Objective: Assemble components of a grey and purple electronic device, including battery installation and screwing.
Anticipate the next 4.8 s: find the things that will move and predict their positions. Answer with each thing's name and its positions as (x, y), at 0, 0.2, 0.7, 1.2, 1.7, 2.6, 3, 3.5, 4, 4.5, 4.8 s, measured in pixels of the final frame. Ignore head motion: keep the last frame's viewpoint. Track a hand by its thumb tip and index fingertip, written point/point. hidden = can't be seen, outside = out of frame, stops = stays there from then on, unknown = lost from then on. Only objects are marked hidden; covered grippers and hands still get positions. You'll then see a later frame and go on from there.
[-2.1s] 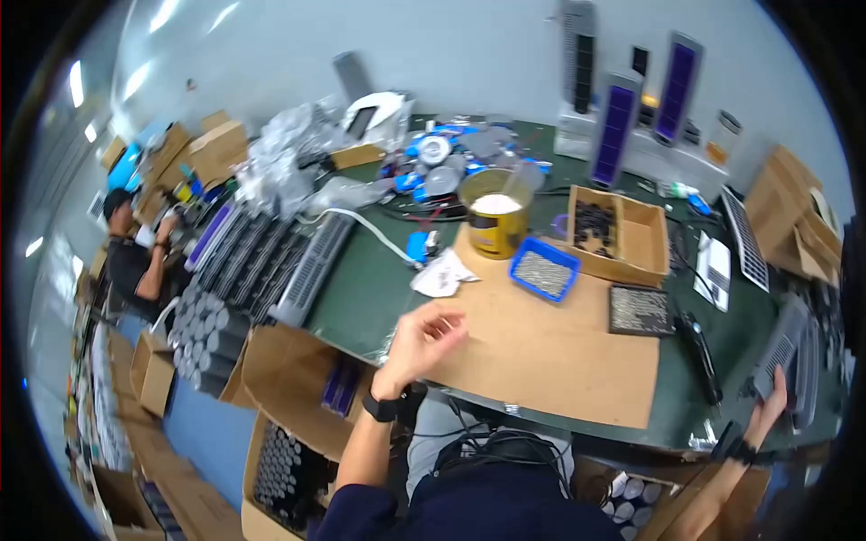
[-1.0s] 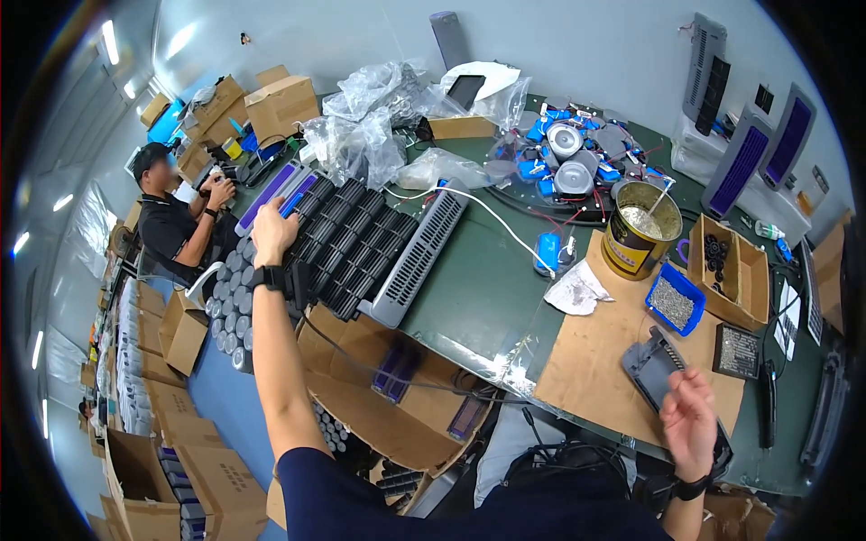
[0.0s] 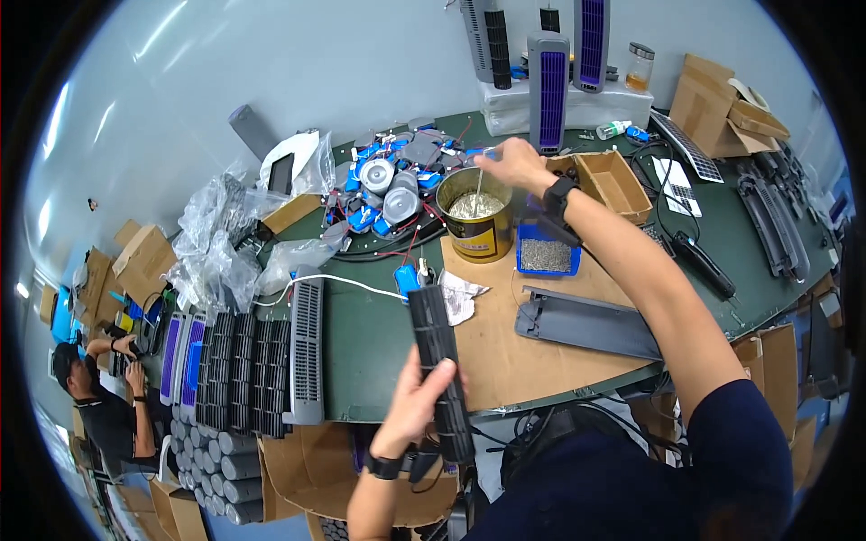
black cylindrical fan rotor: (441, 375) (467, 376) (465, 357) (465, 355) (478, 344) (486, 344) (487, 334) (483, 342) (486, 345) (544, 311) (572, 352)
thin metal grease applicator rod: (479, 183) (480, 187) (491, 193) (506, 200) (526, 211) (563, 225) (573, 222) (574, 230) (508, 196) stops
left hand: (450, 362)/(448, 350) (477, 363)/(476, 353) (455, 346)/(465, 339) (462, 345)/(468, 333) (481, 341)/(471, 317) (503, 351)/(473, 314) (506, 354)/(465, 313) (502, 353)/(467, 313) (484, 349)/(482, 319) (547, 357)/(523, 333) (604, 377)/(626, 348)
right hand: (477, 162)/(501, 162) (480, 168)/(490, 165) (473, 152)/(475, 158) (495, 147)/(488, 163) (591, 158)/(573, 177) (609, 190)/(591, 212) (623, 194)/(603, 216) (630, 200)/(608, 218) (541, 182)/(529, 179) (600, 354)/(583, 311) (630, 385)/(619, 347)

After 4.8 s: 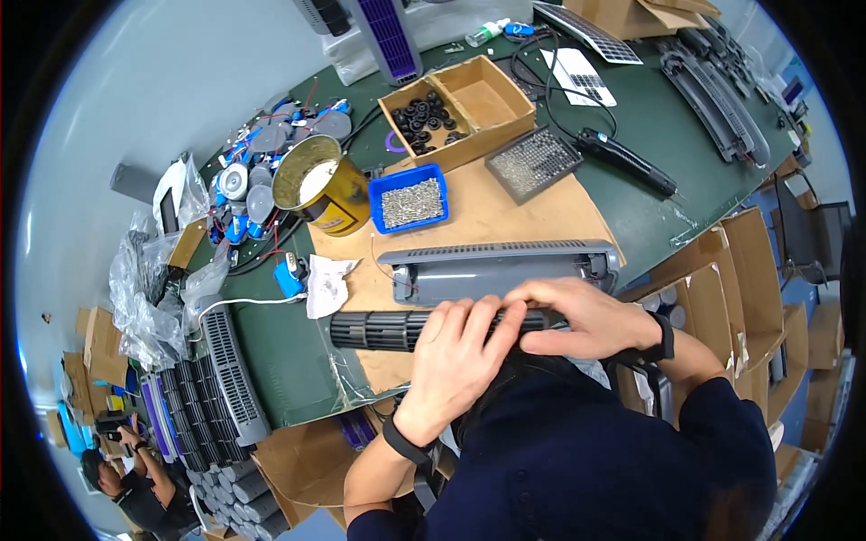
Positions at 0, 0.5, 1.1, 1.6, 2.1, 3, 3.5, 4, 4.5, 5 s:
grey plastic fan housing half: (503, 272) (509, 299) (492, 298) (487, 296) (480, 294) (472, 289) (477, 286) (478, 286) (475, 310) (466, 301)
black cylindrical fan rotor: (440, 329) (463, 308) (465, 301) (469, 298) (473, 288) (471, 288) (474, 287) (472, 286) (467, 308) (462, 294)
left hand: (498, 341)/(515, 303) (514, 307)/(508, 266) (504, 315)/(496, 280) (512, 309)/(504, 279) (435, 285)/(420, 272) (375, 288)/(367, 305) (443, 324)/(401, 298) (478, 328)/(468, 308) (409, 300)/(411, 278) (369, 324)/(363, 305)
right hand: (525, 351)/(508, 303) (565, 253)/(556, 246) (556, 316)/(539, 248) (550, 319)/(540, 249) (561, 318)/(551, 244) (551, 241)/(557, 261) (543, 144)/(548, 142) (443, 141)/(440, 138) (420, 309)/(419, 297) (481, 299)/(474, 269)

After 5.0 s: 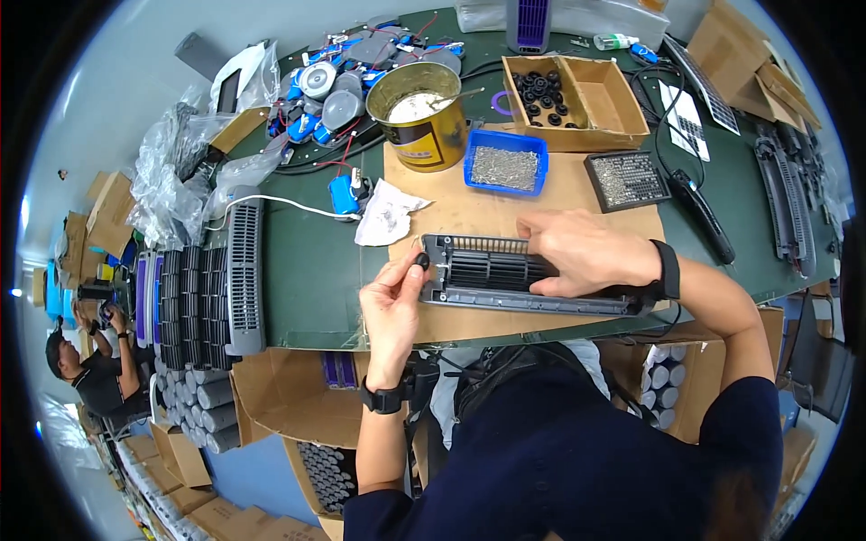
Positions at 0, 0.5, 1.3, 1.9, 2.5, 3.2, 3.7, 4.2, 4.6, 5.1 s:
small round black bushing: (422, 260) (435, 266) (438, 264) (446, 273) (453, 268) (457, 268) (457, 264) (457, 257) (434, 254) (447, 263)
left hand: (419, 269)/(418, 248) (434, 280)/(431, 261) (435, 264)/(435, 253) (448, 276)/(448, 261) (447, 283)/(447, 265) (456, 286)/(452, 265) (453, 273)/(452, 260) (454, 263)/(450, 260) (430, 258)/(427, 246) (442, 269)/(443, 256)
right hand: (543, 286)/(545, 254) (549, 291)/(550, 259) (554, 289)/(555, 259) (556, 293)/(559, 262) (558, 293)/(560, 263) (560, 292)/(558, 262) (558, 290)/(557, 260) (554, 287)/(558, 252) (560, 291)/(565, 260) (561, 291)/(566, 261)

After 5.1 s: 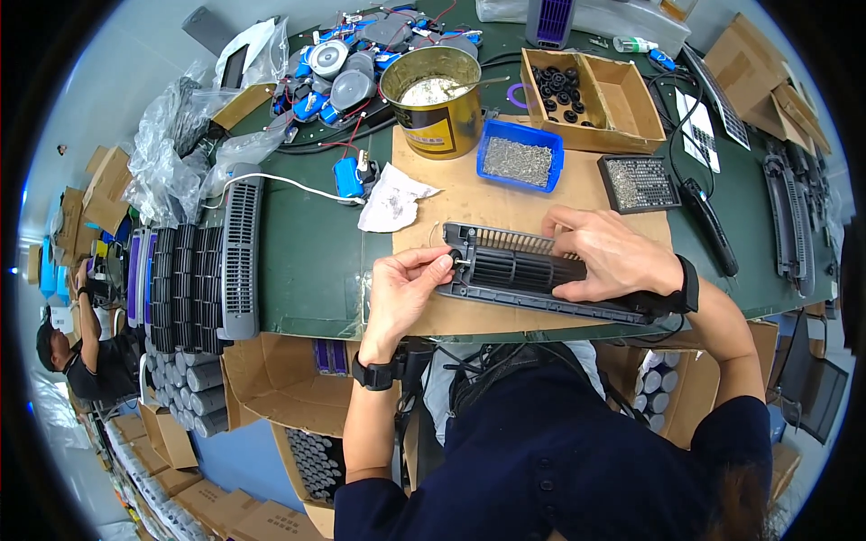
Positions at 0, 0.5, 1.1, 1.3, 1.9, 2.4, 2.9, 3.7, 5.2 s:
small round black bushing: (453, 254) (456, 257) (450, 269) (452, 264) (457, 269) (454, 264) (462, 264) (465, 259) (488, 248)
left hand: (448, 260)/(449, 247) (446, 259)/(448, 251) (441, 262)/(446, 262) (446, 271)/(446, 263) (457, 284)/(453, 264) (454, 280)/(451, 258) (461, 277)/(456, 258) (460, 258)/(456, 259) (486, 256)/(475, 230)
right hand: (569, 291)/(576, 261) (570, 294)/(575, 263) (569, 296)/(574, 265) (569, 295)/(575, 265) (572, 295)/(574, 265) (573, 296)/(575, 266) (572, 294)/(574, 263) (584, 282)/(579, 249) (499, 265)/(479, 237)

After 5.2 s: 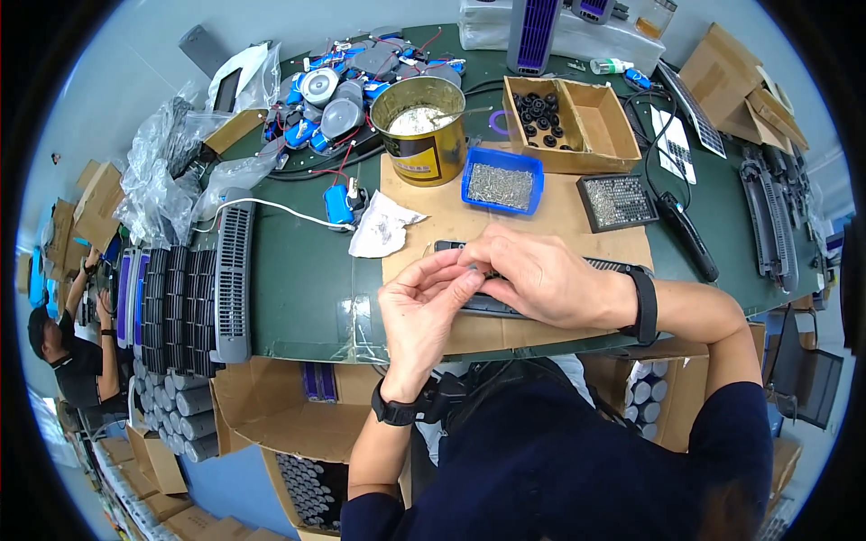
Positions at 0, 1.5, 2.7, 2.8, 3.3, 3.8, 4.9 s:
grey plastic fan housing half: (528, 291) (546, 284) (536, 287) (536, 287) (536, 287) (536, 287) (552, 290)
small round black bushing: (475, 269) (455, 279) stops
black corded electric screwdriver: (687, 237) (687, 237) (687, 237) (687, 237) (687, 237) (687, 237) (714, 197)
left hand: (473, 276)/(462, 253) (450, 267)/(438, 236) (450, 185)/(451, 180) (424, 210)/(422, 205) (448, 277)/(439, 257) (454, 279)/(443, 253) (461, 299)/(451, 251)
right hand: (486, 284)/(467, 258) (515, 179)/(517, 168) (485, 193)/(472, 190) (478, 227)/(458, 228) (462, 247)/(448, 234) (459, 250)/(442, 235) (759, 169)/(710, 139)

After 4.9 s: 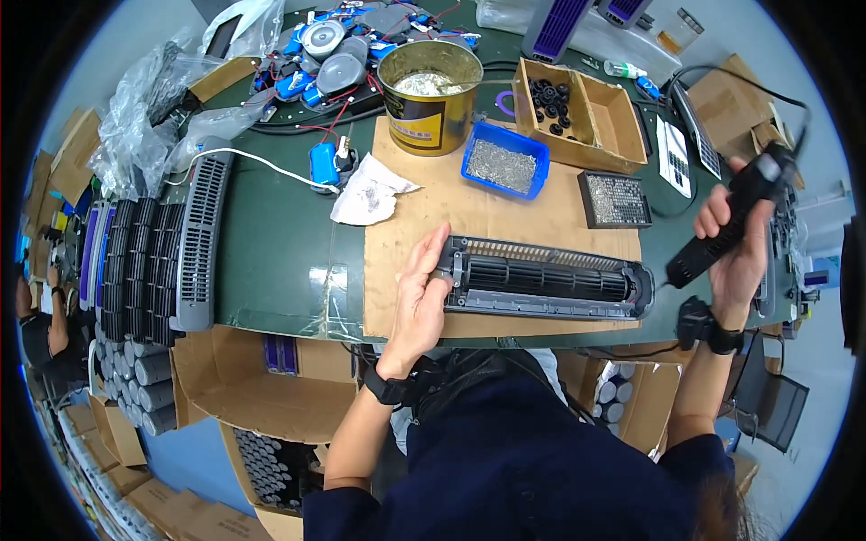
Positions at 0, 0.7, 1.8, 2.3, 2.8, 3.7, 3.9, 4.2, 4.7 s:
grey plastic fan housing half: (544, 280) (537, 284) (533, 294) (535, 286) (541, 280) (540, 279) (536, 280) (521, 282) (544, 278)
black corded electric screwdriver: (731, 216) (531, 160) (515, 176) (500, 172) (522, 192) (533, 225) (527, 229) (515, 258) (697, 195)
left hand: (449, 279)/(444, 225) (473, 272)/(444, 225) (477, 279)/(454, 231) (477, 279)/(457, 232) (488, 288)/(450, 230) (506, 321)/(478, 263) (507, 320)/(479, 262) (503, 323)/(475, 264) (497, 320)/(456, 239)
right hand: (773, 201)/(728, 161) (650, 184)/(510, 127) (639, 217)/(499, 163) (635, 198)/(492, 172) (702, 234)/(542, 130) (693, 261)/(553, 178) (658, 265)/(531, 197) (553, 306)/(489, 233) (799, 240)/(731, 129)

